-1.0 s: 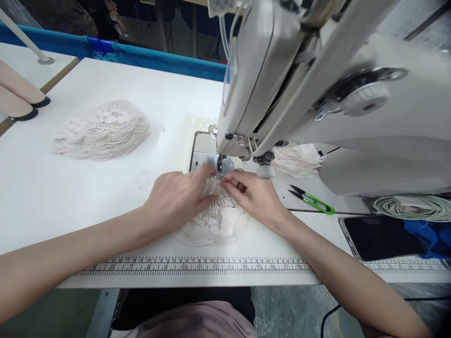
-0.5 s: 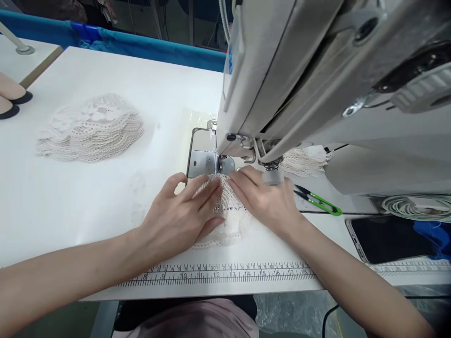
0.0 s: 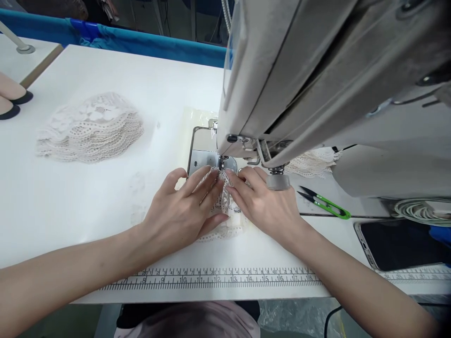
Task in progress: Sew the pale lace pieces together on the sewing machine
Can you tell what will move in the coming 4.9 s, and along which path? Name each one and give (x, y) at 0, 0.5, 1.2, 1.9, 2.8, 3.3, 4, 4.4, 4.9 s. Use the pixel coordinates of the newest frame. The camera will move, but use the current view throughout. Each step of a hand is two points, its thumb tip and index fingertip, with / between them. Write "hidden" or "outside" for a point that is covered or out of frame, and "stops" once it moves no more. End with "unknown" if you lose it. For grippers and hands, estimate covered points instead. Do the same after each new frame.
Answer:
pale lace piece: (224, 205) (225, 203) (225, 197) (218, 189) (224, 183) (223, 189) (222, 180) (222, 175) (224, 172)
left hand: (226, 208)/(223, 183) (226, 206)/(225, 180) (224, 199)/(224, 176) (199, 220)/(196, 225) (222, 189)/(200, 202) (209, 206)/(224, 198) (208, 195)/(225, 186) (210, 188)/(225, 177) (220, 174)/(223, 181)
right hand: (231, 186)/(229, 173) (233, 184)/(230, 171) (235, 181)/(230, 166) (242, 208)/(241, 212) (246, 186)/(228, 180) (238, 204)/(226, 204) (238, 194)/(225, 194) (235, 185)/(226, 183) (232, 175)/(228, 176)

